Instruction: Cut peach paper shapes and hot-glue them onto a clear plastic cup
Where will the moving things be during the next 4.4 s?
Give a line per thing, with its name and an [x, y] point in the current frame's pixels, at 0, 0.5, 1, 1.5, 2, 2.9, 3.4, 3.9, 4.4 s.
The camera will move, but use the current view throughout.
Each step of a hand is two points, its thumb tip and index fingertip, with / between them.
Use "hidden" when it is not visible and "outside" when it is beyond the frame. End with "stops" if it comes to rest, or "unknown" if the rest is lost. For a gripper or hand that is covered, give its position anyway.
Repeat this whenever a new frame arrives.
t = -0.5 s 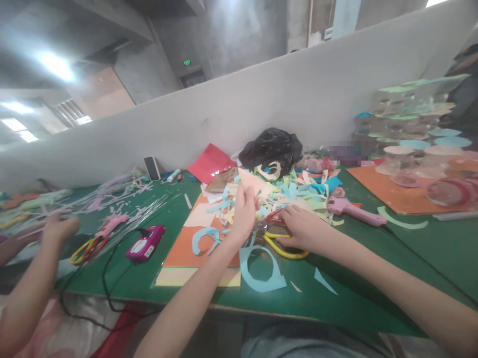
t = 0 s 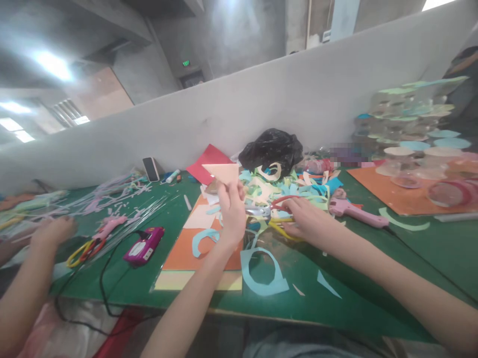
peach paper piece: [223, 173] [229, 174] [249, 177] [254, 174] [251, 174] [254, 174] [260, 172] [266, 170] [266, 173]
scissors with yellow and red handles: [275, 216] [294, 199] [289, 206] [286, 208] [286, 209] [287, 208] [294, 206] stops
left hand: [235, 181]/[235, 190] [235, 182]/[234, 183] [252, 184]/[248, 189] [253, 186]/[251, 186] [254, 186]/[250, 189] [255, 187]/[253, 191] [261, 185]/[259, 189] [269, 184]/[267, 187] [270, 187]/[267, 190]
right hand: [286, 220]/[284, 213] [283, 207]/[297, 205] [278, 211]/[290, 219] [276, 215]/[291, 224] [276, 220]/[288, 223] [276, 216]/[290, 226] [277, 210]/[291, 220] [282, 207]/[291, 217] [282, 209]/[291, 217]

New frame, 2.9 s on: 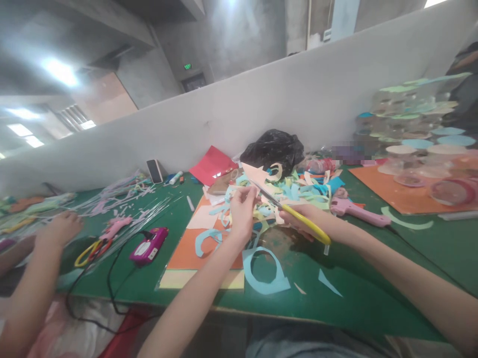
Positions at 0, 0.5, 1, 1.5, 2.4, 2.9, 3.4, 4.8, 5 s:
peach paper piece: [255, 175] [261, 173] [266, 171] [267, 174] [268, 178] [269, 181] [270, 181] [273, 183] [275, 184]
left hand: [255, 187]/[254, 191] [262, 186]/[259, 189] [269, 184]/[268, 188] [270, 187]/[268, 190] [269, 188]/[266, 192] [270, 190]/[269, 196] [272, 190]/[270, 196] [267, 189]/[265, 198] [269, 191]/[267, 200]
right hand: [277, 216]/[291, 226] [277, 210]/[292, 220] [282, 206]/[292, 216] [283, 209]/[292, 217] [281, 210]/[294, 219] [283, 212]/[291, 219] [281, 211]/[290, 218] [280, 212]/[291, 220] [280, 216]/[290, 219]

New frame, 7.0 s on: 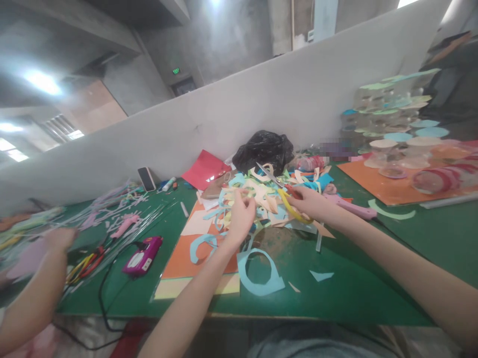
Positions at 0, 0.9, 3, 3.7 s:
peach paper piece: [245, 197] [268, 204] [272, 199] [262, 204]
scissors with yellow and red handles: [285, 195] [281, 197] [290, 212] [290, 212]
clear plastic cup: hidden hidden [302, 154] [326, 226]
left hand: [253, 199]/[250, 194] [275, 203]/[278, 199] [272, 210]/[283, 204] [269, 204]/[271, 199]
right hand: [285, 198]/[295, 202] [283, 203]/[288, 203] [296, 144]/[298, 142] [322, 213]/[317, 216]

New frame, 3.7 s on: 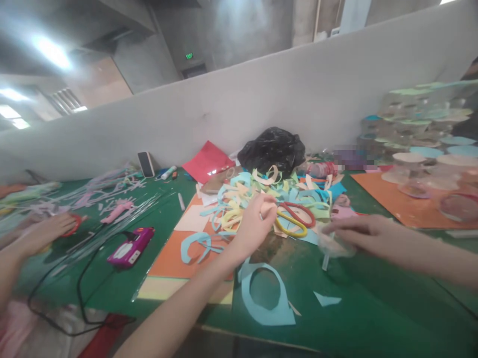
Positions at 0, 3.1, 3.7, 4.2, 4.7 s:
pink hot glue gun: [345, 212] [398, 176] [414, 171] stops
clear plastic cup: [334, 242] [294, 236] stops
bunch of blue and green paper scraps: [332, 191] [332, 191] [344, 202] [344, 201] [349, 203]
left hand: [274, 209]/[276, 203] [326, 214]/[321, 207] [334, 205]/[323, 202] [329, 201]/[328, 204] [339, 201]/[331, 203]
right hand: [332, 226]/[325, 229] [385, 188]/[382, 202] [395, 181]/[396, 196] stops

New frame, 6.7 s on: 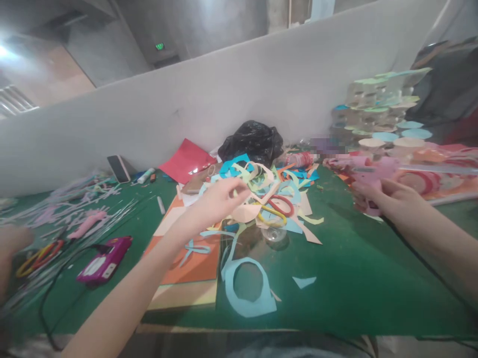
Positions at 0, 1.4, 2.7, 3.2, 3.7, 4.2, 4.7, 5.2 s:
pink hot glue gun: hidden [351, 243] [347, 243] [349, 244] [368, 238] [329, 225] stops
left hand: [248, 193]/[248, 194] [287, 249]/[284, 224] [288, 250]/[284, 226] [288, 250]/[284, 226] [289, 251]/[273, 211] [286, 248]/[269, 233] stops

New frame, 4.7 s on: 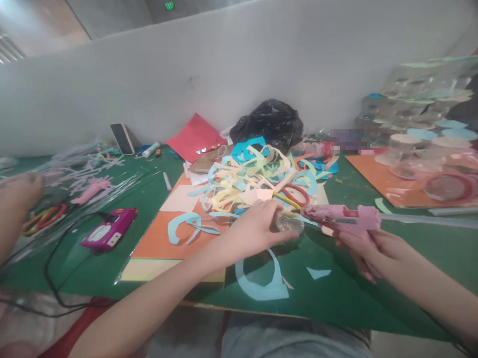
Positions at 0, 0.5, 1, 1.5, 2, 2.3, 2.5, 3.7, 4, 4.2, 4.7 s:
pink hot glue gun: [350, 219] [349, 219] [350, 220] [351, 220] [372, 224] [375, 218] [352, 215] [337, 214] [338, 214] [341, 216] [342, 224]
left hand: [302, 236]/[285, 220] [301, 235]/[284, 221] [301, 234]/[284, 221] [301, 234]/[285, 222] [298, 230]/[292, 212] [289, 215]/[283, 214] [281, 208]/[270, 225] [284, 215]/[275, 230] [285, 215]/[276, 229] [285, 216]/[276, 229] [274, 207]/[272, 222]
right hand: [336, 234]/[365, 269] [336, 233]/[365, 272] [337, 233]/[363, 270] [337, 233]/[366, 269] [355, 236]/[382, 278] [360, 229]/[390, 275] [336, 228]/[365, 264] [323, 227]/[356, 260] [326, 226]/[350, 256] [328, 229]/[353, 259] [330, 240]/[363, 277]

